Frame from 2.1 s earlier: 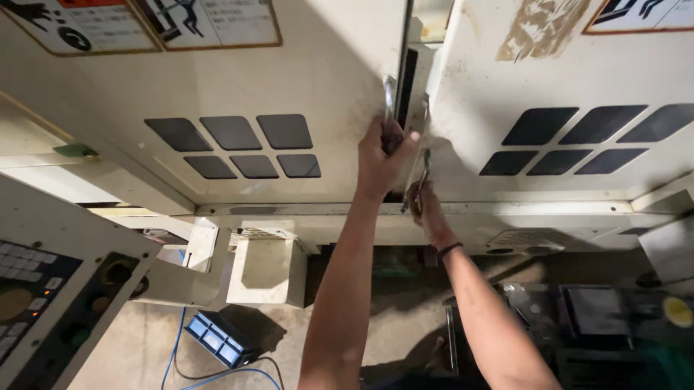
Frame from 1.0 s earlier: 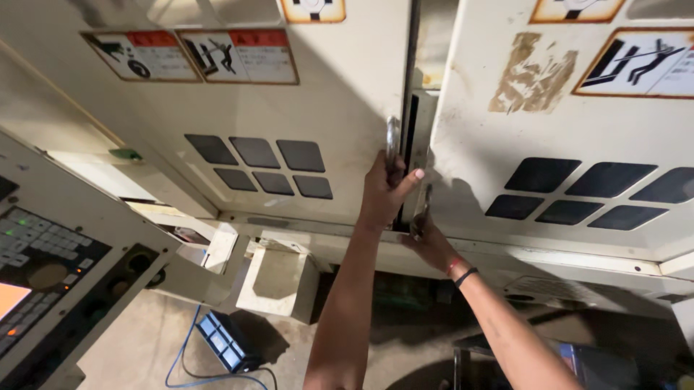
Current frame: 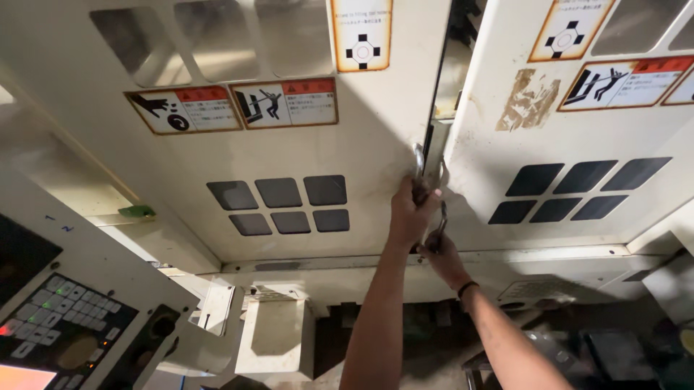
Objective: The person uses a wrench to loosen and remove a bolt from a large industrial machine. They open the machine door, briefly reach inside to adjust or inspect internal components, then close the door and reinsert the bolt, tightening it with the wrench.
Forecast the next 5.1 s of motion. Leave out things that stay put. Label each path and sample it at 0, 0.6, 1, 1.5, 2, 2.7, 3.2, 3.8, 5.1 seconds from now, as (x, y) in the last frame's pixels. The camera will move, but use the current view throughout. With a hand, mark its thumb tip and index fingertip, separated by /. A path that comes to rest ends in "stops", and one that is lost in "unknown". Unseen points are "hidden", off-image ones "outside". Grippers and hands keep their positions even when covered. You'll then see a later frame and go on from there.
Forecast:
cream sliding door with torn sticker residue: (591, 133) (597, 132) (598, 136) (565, 136) (534, 142) (553, 139) (557, 139) (556, 139) (576, 134)

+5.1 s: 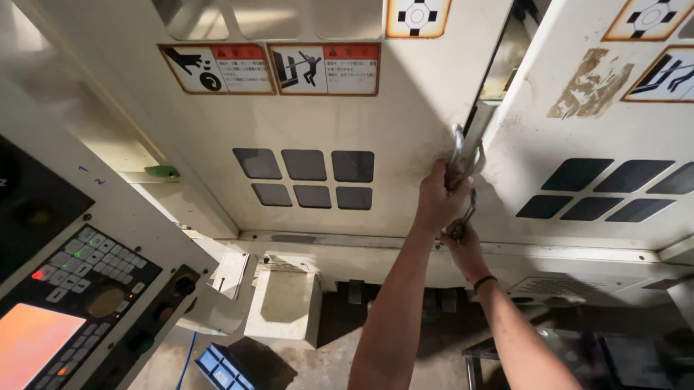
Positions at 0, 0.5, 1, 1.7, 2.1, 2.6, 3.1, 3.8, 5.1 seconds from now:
cream sliding door with windows and warning labels: (300, 119) (301, 121) (299, 125) (294, 127) (299, 127) (306, 123) (317, 122) (329, 123) (318, 124)
cream sliding door with torn sticker residue: (629, 130) (630, 132) (630, 134) (629, 150) (623, 153) (615, 155) (609, 149) (601, 146) (619, 142)
right hand: (441, 236)/(450, 233) (440, 236)/(451, 234) (439, 238)/(450, 234) (439, 242)/(448, 241) (436, 244)/(444, 244) (433, 243)/(439, 240) (435, 239)/(440, 234) (434, 240)/(437, 228) (437, 241)/(443, 233)

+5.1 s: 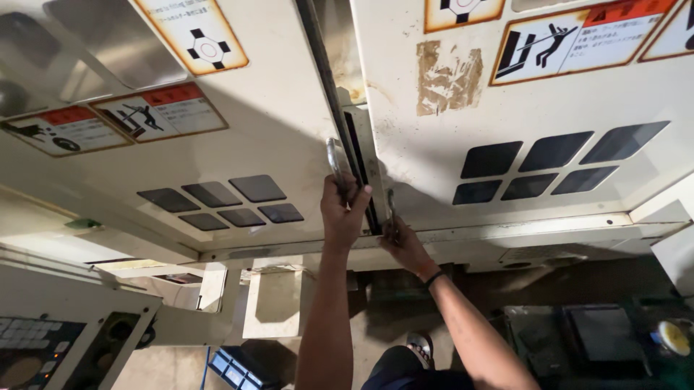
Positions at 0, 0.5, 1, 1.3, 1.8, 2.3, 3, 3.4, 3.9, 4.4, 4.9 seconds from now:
cream sliding door with windows and warning labels: (186, 160) (186, 160) (187, 161) (190, 161) (190, 159) (201, 157) (201, 159) (186, 165) (185, 160) (179, 162) (107, 168)
cream sliding door with torn sticker residue: (553, 106) (556, 105) (555, 108) (553, 107) (549, 105) (544, 102) (547, 104) (566, 101) (572, 103) (570, 112) (578, 142)
left hand: (368, 187)/(353, 182) (396, 195)/(328, 172) (397, 210)/(355, 167) (395, 202)/(362, 165) (395, 206)/(362, 160) (391, 197)/(373, 160) (374, 182)/(357, 180) (360, 181)/(345, 188) (363, 180)/(350, 186) (354, 177)/(340, 191) (260, 183)/(246, 195)
right hand: (379, 238)/(385, 230) (380, 243)/(382, 224) (376, 245)/(380, 216) (377, 246)/(380, 214) (377, 245)/(382, 211) (376, 246)/(374, 219) (378, 241)/(385, 232) (386, 240)/(391, 224) (394, 235)/(402, 229) (411, 229)/(418, 230) (491, 216)/(494, 217)

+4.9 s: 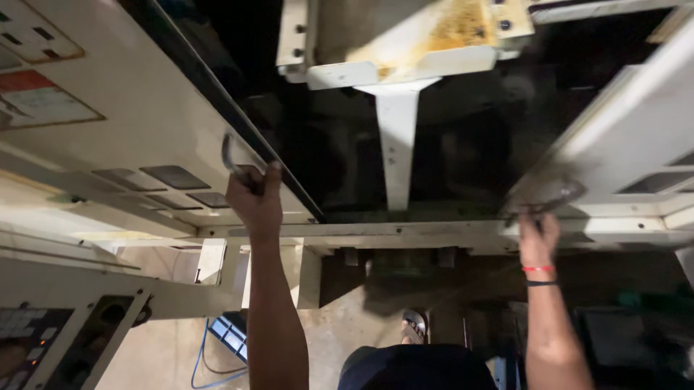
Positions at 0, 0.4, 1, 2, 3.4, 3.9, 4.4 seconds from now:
cream sliding door with windows and warning labels: (98, 141) (51, 145) (52, 149) (19, 144) (13, 169) (12, 168) (23, 135)
cream sliding door with torn sticker residue: (640, 135) (593, 202) hidden hidden hidden hidden hidden
short steel rod: hidden hidden hidden (308, 123) (280, 130) (277, 107) (267, 105)
short steel rod: hidden hidden hidden (278, 104) (267, 106) (277, 126) (286, 147)
left hand: (275, 164)/(259, 177) (200, 168)/(185, 181) (168, 171)/(156, 185) (166, 182)/(156, 191) (168, 187)/(154, 193) (174, 189)/(156, 189) (167, 186)/(147, 185)
right hand: (523, 211)/(527, 211) (609, 209)/(590, 221) (435, 260)/(440, 254) (288, 107)/(297, 107) (296, 105)/(287, 109) (289, 103)/(289, 100) (279, 108)/(287, 101)

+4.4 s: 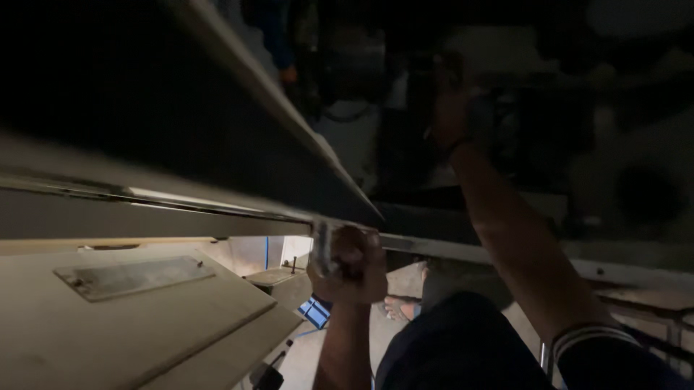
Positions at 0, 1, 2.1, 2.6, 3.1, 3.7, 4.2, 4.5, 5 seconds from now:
cream sliding door with windows and warning labels: (163, 163) (155, 139) (188, 168) (393, 243) (447, 253) (519, 266) hidden hidden hidden
short steel rod: (434, 125) (436, 121) (486, 238) outside outside outside outside outside outside
left hand: (366, 237)/(343, 240) (356, 227)/(340, 241) (343, 211)/(328, 228) (353, 213)/(347, 232) unknown
right hand: (440, 68)/(445, 55) (426, 82)/(436, 52) (476, 240)/(474, 234) outside outside outside outside outside outside

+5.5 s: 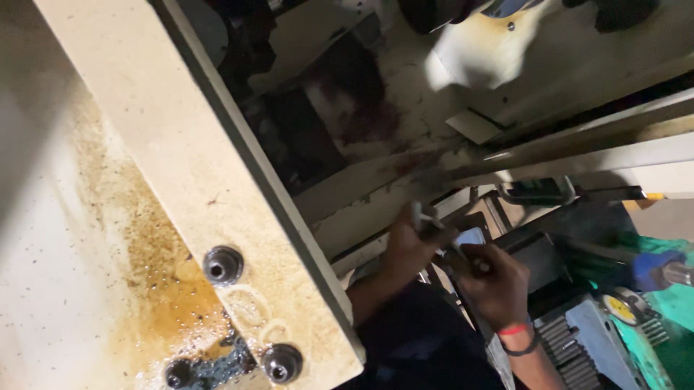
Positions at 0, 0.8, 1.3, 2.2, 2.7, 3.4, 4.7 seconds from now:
cream sliding door with torn sticker residue: (596, 157) (596, 157) (596, 157) (596, 157) (596, 157) (611, 151) (633, 113)
short steel rod: (439, 230) (376, 11) (383, 4) outside (395, 1) hidden hidden
short steel rod: (419, 214) (322, 56) (334, 45) (359, 24) (363, 28) (356, 24) (372, 36)
short steel rod: (480, 265) (553, 348) (551, 350) (551, 333) (604, 252) (579, 189) (574, 172)
left hand: (455, 229)/(438, 214) (338, 27)/(346, 31) (364, 9)/(358, 21) outside (388, 14)/(379, 12) (385, 6)/(379, 6) (389, 16)/(369, 10)
right hand: (460, 260)/(469, 251) (525, 324)/(531, 324) (527, 325)/(532, 328) (524, 309)/(524, 313) (563, 218)/(583, 211) (540, 161)/(569, 153) (539, 143)/(570, 156)

